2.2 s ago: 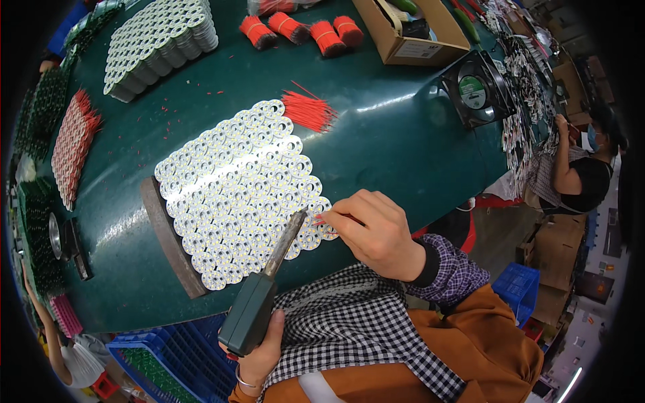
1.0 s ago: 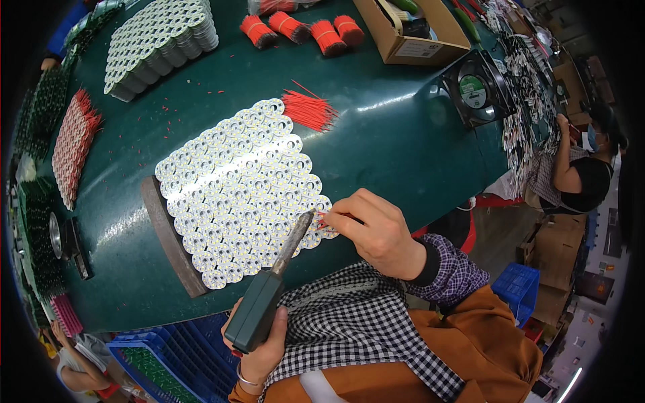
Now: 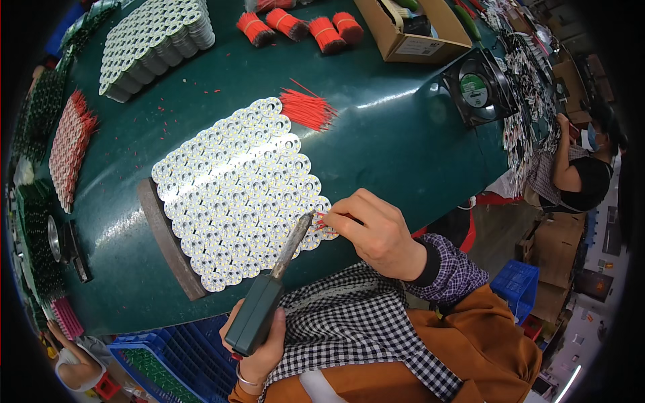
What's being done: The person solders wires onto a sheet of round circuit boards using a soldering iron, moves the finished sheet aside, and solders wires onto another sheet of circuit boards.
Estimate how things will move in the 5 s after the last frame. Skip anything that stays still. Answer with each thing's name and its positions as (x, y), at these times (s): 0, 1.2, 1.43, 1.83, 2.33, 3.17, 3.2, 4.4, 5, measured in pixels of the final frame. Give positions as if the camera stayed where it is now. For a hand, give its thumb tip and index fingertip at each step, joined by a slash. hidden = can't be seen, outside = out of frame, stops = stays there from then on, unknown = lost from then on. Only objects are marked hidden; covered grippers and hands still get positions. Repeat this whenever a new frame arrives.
dark green soldering iron: (268, 287) (268, 280) (271, 278) (256, 289) (242, 283) (260, 270) (260, 270) (260, 260) (259, 258)
small bunch of red wires: (322, 220) (325, 211) (324, 211) (323, 211) (314, 198) (314, 200) (314, 200) (315, 190) (315, 190)
left hand: (278, 313)/(264, 296) (278, 305)/(267, 293) (281, 304)/(271, 293) (272, 311)/(259, 300) (262, 309)/(243, 289) (273, 300)/(256, 282) (273, 299)/(257, 283) (273, 295)/(253, 271) (272, 290)/(256, 273)
right hand: (344, 227)/(331, 217) (347, 215)/(336, 204) (347, 215)/(335, 205) (346, 216)/(333, 205) (336, 206)/(324, 194) (333, 205)/(321, 195) (333, 205)/(321, 195) (333, 191)/(324, 181) unknown

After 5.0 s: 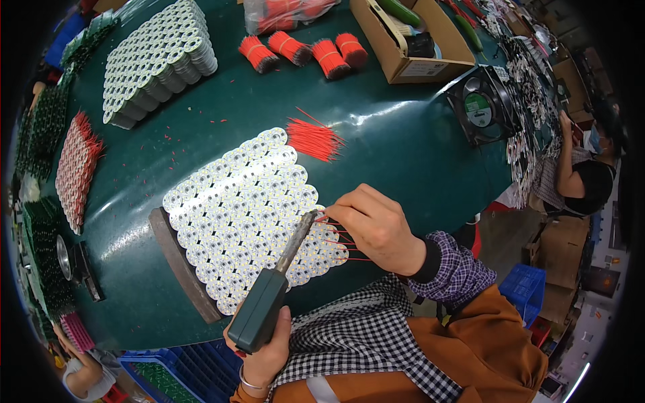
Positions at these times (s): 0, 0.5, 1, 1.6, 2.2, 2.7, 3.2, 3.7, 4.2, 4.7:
dark green soldering iron: (271, 282) (260, 290) (272, 284) (272, 282) (258, 291) (242, 288) (255, 277) (261, 273) (249, 281) (255, 272)
small bunch of red wires: (324, 219) (324, 219) hidden hidden (321, 218) (350, 221) (306, 210) (308, 209) (312, 201) (312, 200)
left hand: (284, 311)/(268, 296) (274, 317)/(253, 296) (282, 311)/(272, 301) (283, 312)/(268, 297) (276, 315)/(260, 301) (261, 314)/(238, 296) (269, 310)/(250, 291) (272, 304)/(258, 292) (267, 310)/(246, 290) (272, 307)/(251, 287)

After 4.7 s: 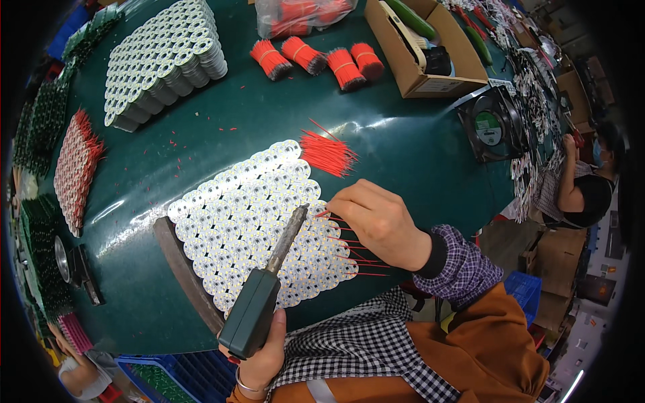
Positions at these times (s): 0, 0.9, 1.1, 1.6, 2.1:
dark green soldering iron: (263, 283) (276, 276) (275, 278) (256, 280) (253, 271)
small bunch of red wires: (324, 214) (325, 213) (324, 213) (322, 205) (313, 198)
left hand: (279, 317)/(259, 298) (286, 307)/(275, 299) (285, 307)/(274, 299) (276, 312)/(254, 293) (270, 306)/(248, 287)
right hand: (344, 217)/(335, 208) (343, 219)/(333, 209) (342, 217)/(333, 207) (343, 209)/(335, 201) (332, 205)/(323, 198)

